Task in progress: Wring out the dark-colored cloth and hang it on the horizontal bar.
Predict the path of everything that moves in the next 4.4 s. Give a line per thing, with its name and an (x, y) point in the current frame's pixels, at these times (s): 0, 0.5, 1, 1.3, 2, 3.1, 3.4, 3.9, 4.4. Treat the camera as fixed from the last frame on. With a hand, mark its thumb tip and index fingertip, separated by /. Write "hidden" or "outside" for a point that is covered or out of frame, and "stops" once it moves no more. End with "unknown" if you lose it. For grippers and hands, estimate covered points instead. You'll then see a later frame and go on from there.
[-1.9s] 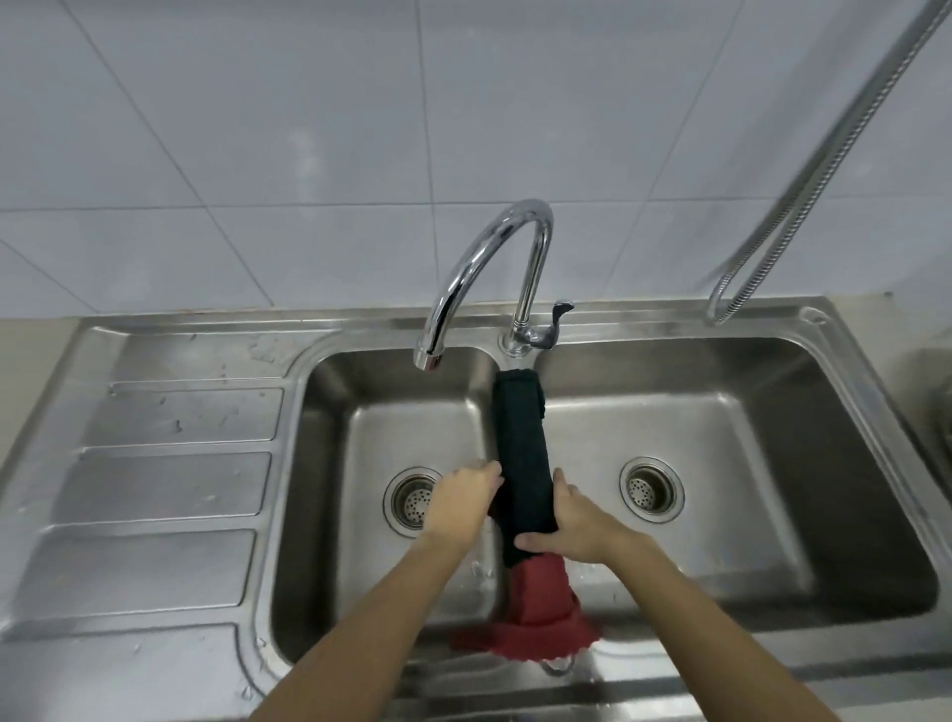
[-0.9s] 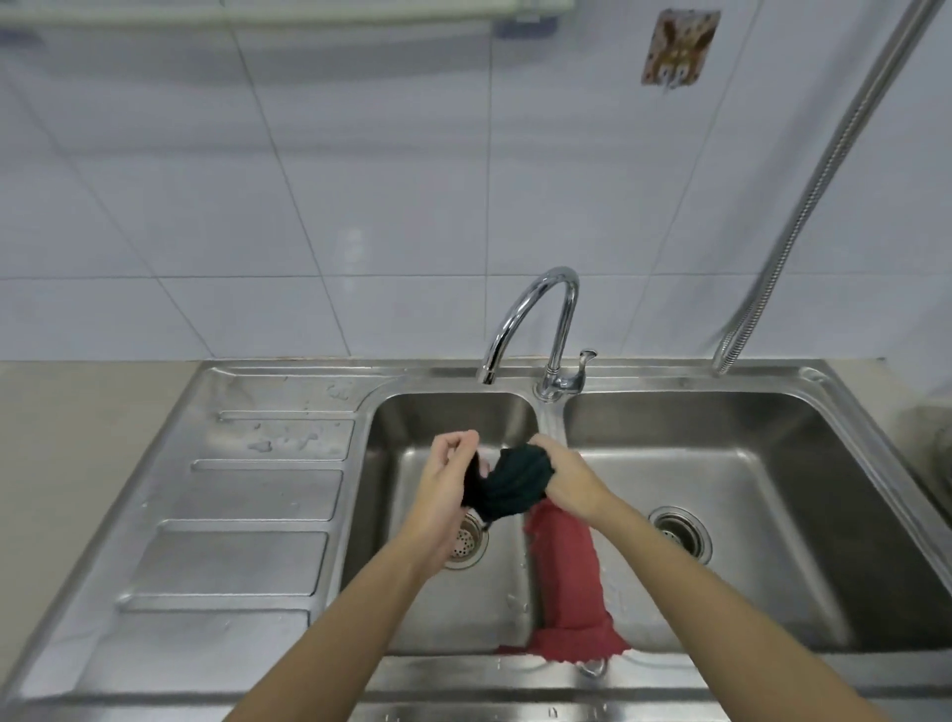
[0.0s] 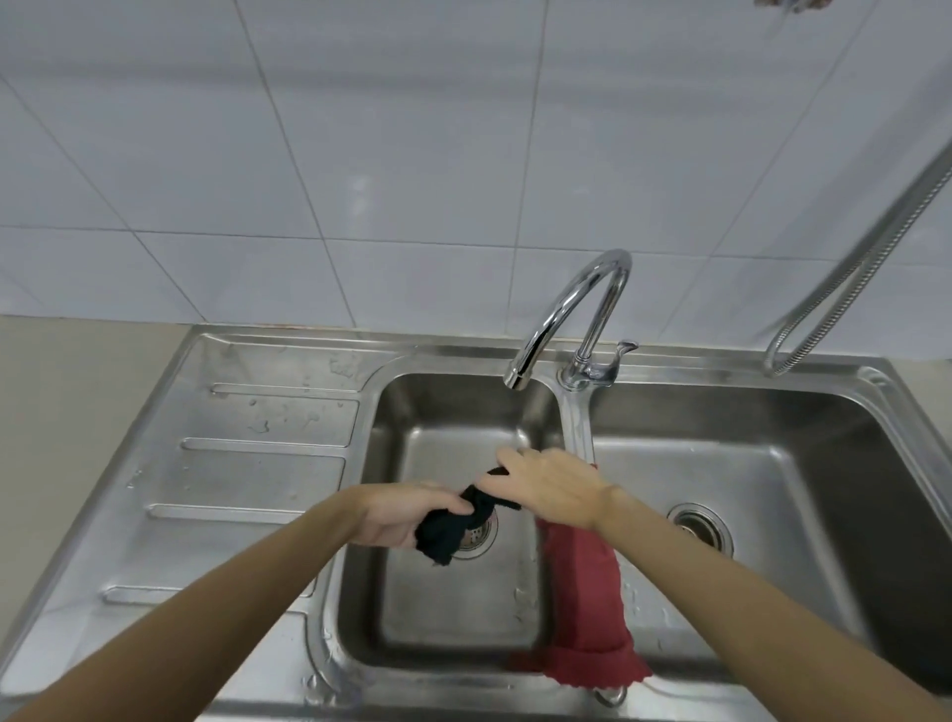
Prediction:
dark green cloth: (467, 514) (485, 475) (477, 462) (457, 480) (460, 527) (465, 486) (469, 493) (479, 511) (463, 486)
left hand: (476, 510)/(485, 523) (453, 478)/(459, 470) (459, 473)/(460, 446) (481, 503)/(465, 450) (485, 529)/(498, 510) (412, 506)/(435, 494) (445, 489)/(450, 477) (509, 550)/(482, 549) (473, 505)/(460, 485)
right hand: (525, 475)/(489, 471) (482, 471)/(492, 497) (480, 473)/(485, 468) (468, 475)/(476, 471) (513, 510)/(485, 470) (489, 520)/(486, 508) (479, 533)/(477, 517) (525, 500)/(505, 451) (508, 482)/(501, 478)

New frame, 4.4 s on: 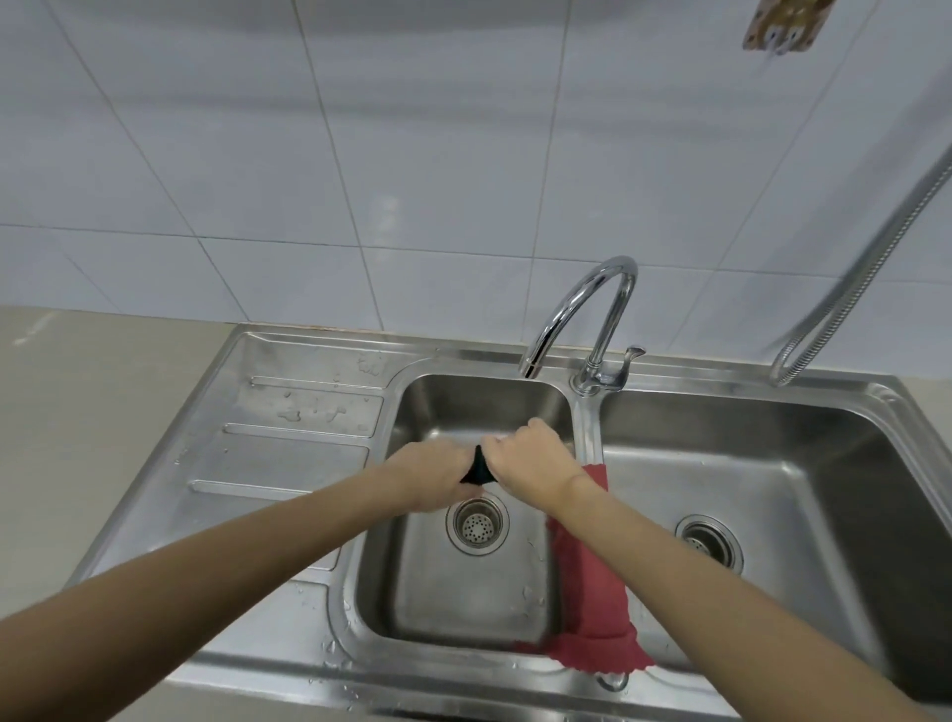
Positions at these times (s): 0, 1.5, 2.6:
dark green cloth: (478, 467) (500, 490) (481, 424)
left hand: (486, 484)/(474, 468) (507, 499)/(498, 490) (418, 375)/(435, 383)
right hand: (519, 470)/(512, 465) (520, 474)/(523, 468) (507, 388)/(511, 384)

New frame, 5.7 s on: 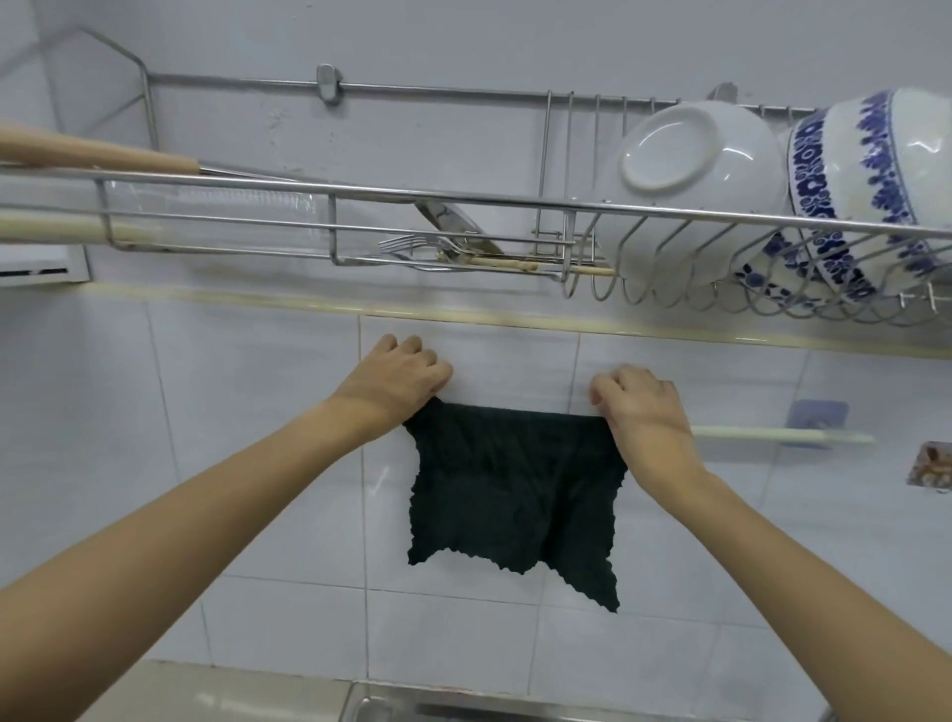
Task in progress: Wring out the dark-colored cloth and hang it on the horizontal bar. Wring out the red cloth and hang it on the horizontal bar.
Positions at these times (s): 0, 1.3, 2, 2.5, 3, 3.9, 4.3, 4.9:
dark green cloth: (515, 488) (512, 462) (488, 450) stops
left hand: (434, 379)/(430, 380) (443, 414)/(444, 400) outside outside outside outside outside outside
right hand: (617, 424)/(601, 409) (592, 446)/(597, 405) outside outside outside outside outside outside

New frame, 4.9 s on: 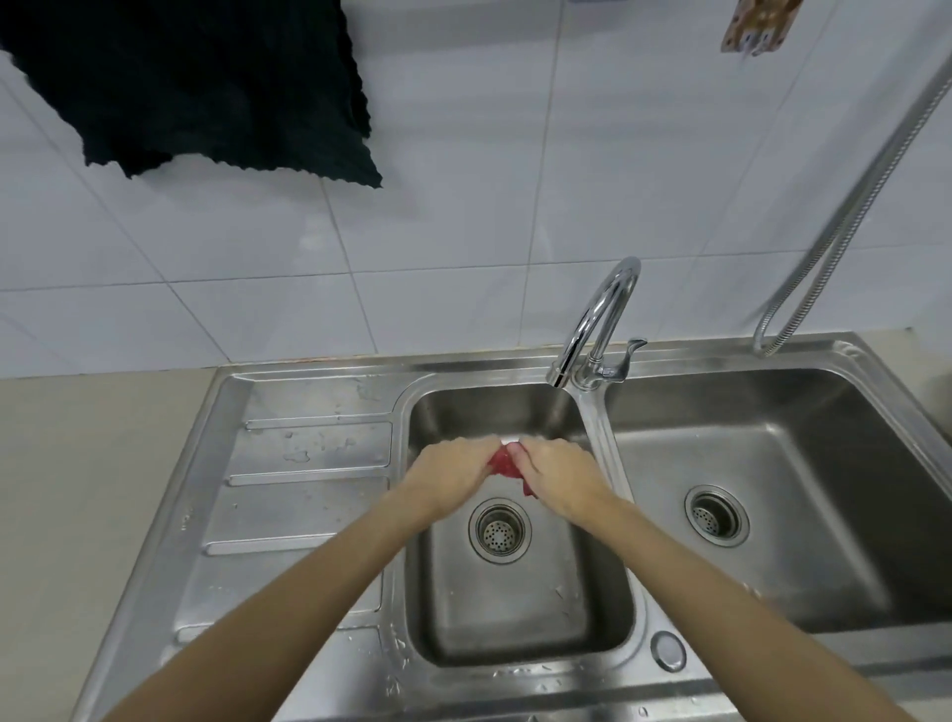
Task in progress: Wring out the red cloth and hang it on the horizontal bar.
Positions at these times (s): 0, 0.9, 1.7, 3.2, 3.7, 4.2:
red cloth: (507, 463) (503, 486) (493, 483) (516, 472) (531, 470) (508, 480)
left hand: (500, 454)/(492, 455) (510, 491)/(511, 473) (498, 481)/(513, 494) (497, 469)/(491, 460) (540, 512)/(533, 464) (517, 524)/(518, 486)
right hand: (511, 440)/(516, 464) (502, 428)/(498, 454) (539, 459)/(514, 418) (528, 472)/(507, 505) (514, 482)/(502, 494) (523, 520)/(513, 427)

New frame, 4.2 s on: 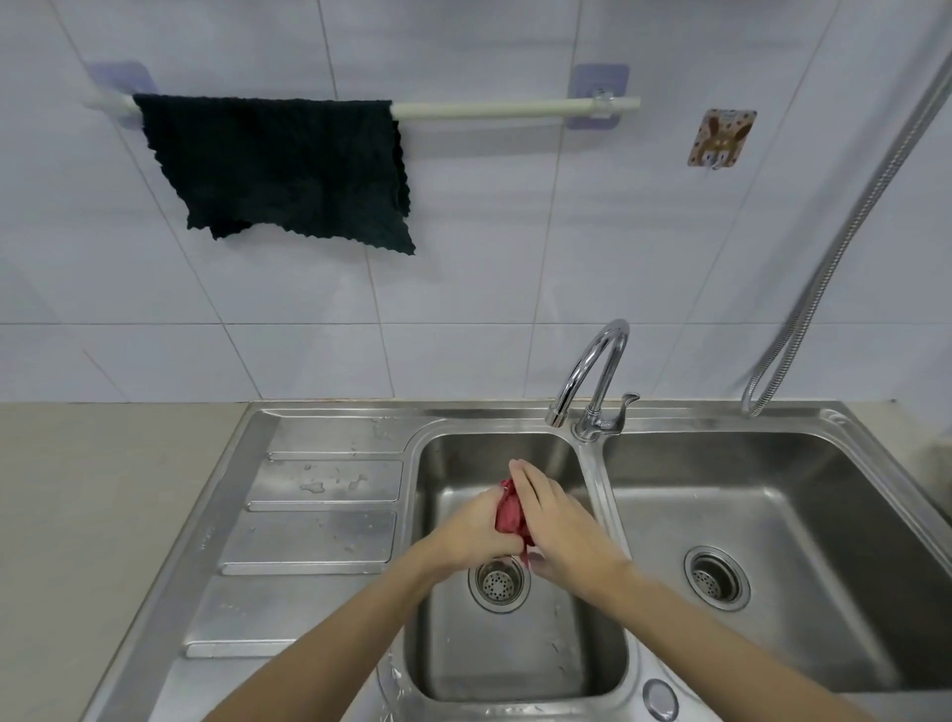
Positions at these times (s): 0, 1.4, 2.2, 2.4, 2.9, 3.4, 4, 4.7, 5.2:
red cloth: (510, 514) (501, 516) (523, 496) (520, 498) (501, 497) (523, 472) (542, 447) (444, 370) (486, 302)
left hand: (516, 552)/(519, 519) (497, 497)/(493, 493) (497, 476)/(495, 473) (496, 468)/(495, 457) (497, 520)/(491, 503) (526, 467)/(528, 450) (515, 428)/(530, 439) (466, 304)/(456, 296) (408, 293)/(415, 293)
right hand: (521, 551)/(516, 462) (512, 514)/(515, 518) (510, 520)/(517, 504) (497, 495)/(510, 514) (509, 453)/(508, 453) (529, 397)/(533, 405) (524, 373)/(550, 390) (544, 260)/(544, 267) (574, 153)/(571, 157)

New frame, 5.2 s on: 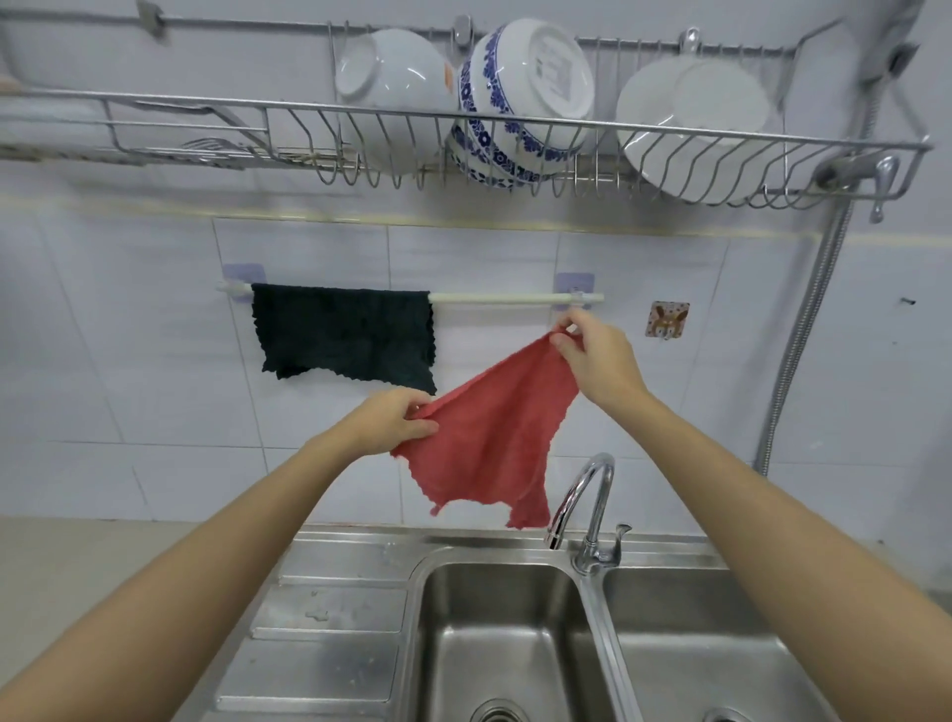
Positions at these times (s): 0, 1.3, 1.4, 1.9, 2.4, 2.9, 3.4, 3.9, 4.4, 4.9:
red cloth: (494, 435) (482, 337) (479, 342) (476, 351) (477, 356) (473, 354) (474, 346) (479, 342) stops
left hand: (435, 426)/(439, 426) (398, 252)/(404, 247) (402, 259)/(407, 260) (409, 280)/(413, 287) (420, 307)/(421, 295) (419, 306)/(425, 288) (425, 300)/(427, 275) (415, 300)/(415, 289) (419, 297)/(422, 285) (423, 304)/(430, 290)
right hand: (555, 335)/(554, 337) (567, 255)/(564, 252) (565, 263)/(563, 258) (562, 311)/(550, 292) (543, 315)/(547, 298) (536, 315)/(535, 295) (540, 309)/(537, 287) (546, 298)/(538, 294) (539, 299)/(540, 289) (539, 309)/(540, 296)

